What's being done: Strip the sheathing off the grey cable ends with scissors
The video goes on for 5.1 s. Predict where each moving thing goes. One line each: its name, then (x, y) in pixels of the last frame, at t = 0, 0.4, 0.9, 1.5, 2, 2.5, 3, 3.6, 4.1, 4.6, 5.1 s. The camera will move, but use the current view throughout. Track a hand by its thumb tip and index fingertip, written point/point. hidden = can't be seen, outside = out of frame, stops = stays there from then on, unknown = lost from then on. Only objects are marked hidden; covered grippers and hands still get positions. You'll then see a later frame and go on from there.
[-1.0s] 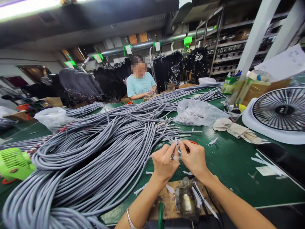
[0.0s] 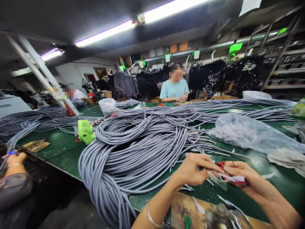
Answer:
red-handled scissors: (229, 174) (229, 174) (229, 174) (229, 174) (229, 174) (229, 174) (229, 174) (229, 174) (223, 169) (217, 157) (218, 161)
grey cable: (215, 170) (214, 166) (215, 162) (218, 159) (222, 164) (212, 153) (220, 165) (199, 146) (195, 144) (199, 145) (197, 149)
left hand: (214, 168)/(224, 170) (216, 164)/(221, 166) (217, 161)/(222, 164) (218, 159)/(218, 170) (220, 165)/(224, 165) (210, 151)/(214, 152) (218, 168)/(225, 169) (203, 145)/(205, 147) (198, 144)/(200, 146) (204, 145)/(202, 149) (204, 147)/(202, 151)
right hand: (223, 161)/(229, 172) (224, 171)/(225, 164) (222, 161)/(221, 159) (235, 153)/(228, 151) (232, 154)/(233, 160) (224, 155)/(220, 147) (227, 155)/(228, 163) (210, 162)/(213, 173) (226, 165)/(226, 165) (217, 159)/(215, 150) (220, 162)/(219, 164)

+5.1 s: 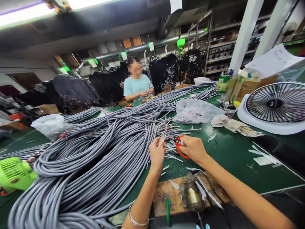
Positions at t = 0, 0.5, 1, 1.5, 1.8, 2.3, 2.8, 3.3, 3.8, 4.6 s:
red-handled scissors: (179, 144) (205, 128) (192, 138) (187, 142) (180, 149) (176, 149) (183, 146) (185, 139) (180, 144) (189, 140)
grey cable: (162, 141) (160, 136) (174, 142) (173, 141) (169, 143) (167, 145) (166, 145) (167, 140) (167, 141) (165, 142)
left hand: (165, 137)/(166, 141) (163, 136)/(163, 140) (177, 142)/(177, 140) (175, 137)/(177, 141) (171, 136)/(172, 140) (169, 135)/(167, 142) (171, 139)/(164, 138) (172, 141)/(169, 137) (171, 142)/(173, 141) (172, 143)/(172, 140)
right hand: (181, 144)/(180, 146) (191, 125)/(190, 137) (179, 137)/(185, 138) (182, 142)/(180, 141) (182, 148)/(174, 147) (181, 148)/(175, 151) (181, 145)/(179, 146) (179, 139)/(183, 142) (177, 144)/(181, 144) (186, 136)/(189, 139)

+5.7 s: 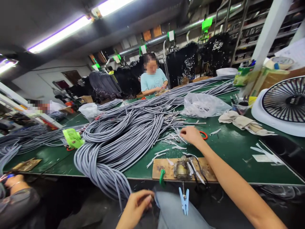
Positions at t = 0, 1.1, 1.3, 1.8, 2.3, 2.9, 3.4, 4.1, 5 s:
grey cable: (180, 134) (178, 119) (181, 125) (180, 126) (176, 124) (176, 127) (174, 126) stops
left hand: (152, 195)/(156, 194) (177, 122)/(178, 118) (179, 128)/(181, 126) (179, 129)/(181, 127) (175, 127)/(177, 123) (176, 129)/(177, 124) (175, 128)/(175, 126) (173, 129)/(174, 126) (174, 126)/(175, 125)

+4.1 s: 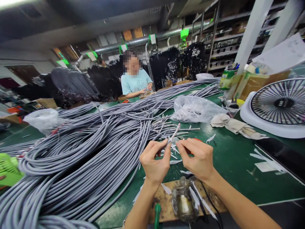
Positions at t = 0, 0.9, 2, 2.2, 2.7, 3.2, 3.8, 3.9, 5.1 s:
grey cable: (170, 142) (169, 139) (168, 140) (170, 141) (170, 141) (169, 141) (168, 140) (169, 141) (163, 141)
left hand: (169, 145)/(170, 141) (170, 141)/(171, 139) (167, 138)/(169, 137) (169, 139)/(171, 139) (172, 140)/(173, 138) (168, 139)/(170, 146) (167, 138)/(170, 145) (167, 139)/(169, 147) (164, 138)/(168, 143)
right hand: (178, 145)/(178, 148) (178, 141)/(177, 146) (176, 141)/(175, 148) (176, 140)/(175, 148) (170, 157)/(169, 162) (175, 141)/(175, 149) (177, 138)/(178, 148) (175, 140)/(176, 150) (169, 144)/(167, 146)

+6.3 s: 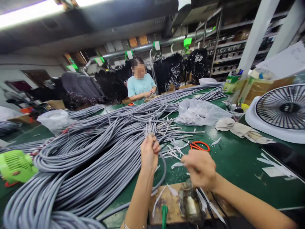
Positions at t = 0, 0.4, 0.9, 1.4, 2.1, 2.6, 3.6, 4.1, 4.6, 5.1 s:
grey cable: (151, 135) (175, 139) (178, 141) (182, 145) (181, 143) (181, 144) (180, 141) (183, 134) (183, 140) (178, 139)
left hand: (156, 132)/(156, 134) (178, 141)/(178, 138) (179, 142)/(180, 141) (181, 145)/(183, 143) (183, 144)/(184, 145) (182, 142)/(183, 143) (182, 139)/(185, 138) (183, 136)/(183, 134) (181, 142)/(182, 146) (181, 141)/(176, 129)
right hand: (182, 169)/(176, 171) (186, 139)/(183, 143) (187, 141)/(185, 144) (188, 147)/(185, 150) (188, 141)/(189, 150) (186, 148)/(183, 151) (188, 140)/(185, 143) (190, 135)/(185, 137) (189, 133)/(189, 133) (194, 127)/(191, 135)

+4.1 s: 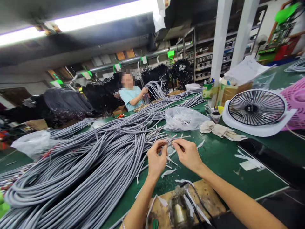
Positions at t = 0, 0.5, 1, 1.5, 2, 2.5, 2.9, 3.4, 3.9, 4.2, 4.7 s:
grey cable: (168, 144) (168, 150) (163, 149) (157, 146) (163, 149) (168, 150) (169, 150) (162, 156) (168, 155) (161, 152) (160, 151)
left hand: (168, 145)/(168, 143) (165, 152)/(168, 156) (165, 151)/(161, 139) (157, 145)/(161, 149) (161, 149)/(164, 148) (167, 153)/(170, 150) (165, 155)/(170, 149) (161, 162)/(165, 168) (168, 158)/(165, 161) (163, 154)/(161, 148) (160, 151)/(160, 147)
right hand: (174, 144)/(170, 146) (172, 142)/(173, 142) (175, 137)/(175, 143) (171, 154)/(172, 153) (171, 149)/(173, 151) (171, 149)/(171, 155) (173, 146)/(175, 153) (201, 119)/(206, 130) (169, 150)/(170, 155) (178, 133)/(181, 139) (166, 152)/(167, 162)

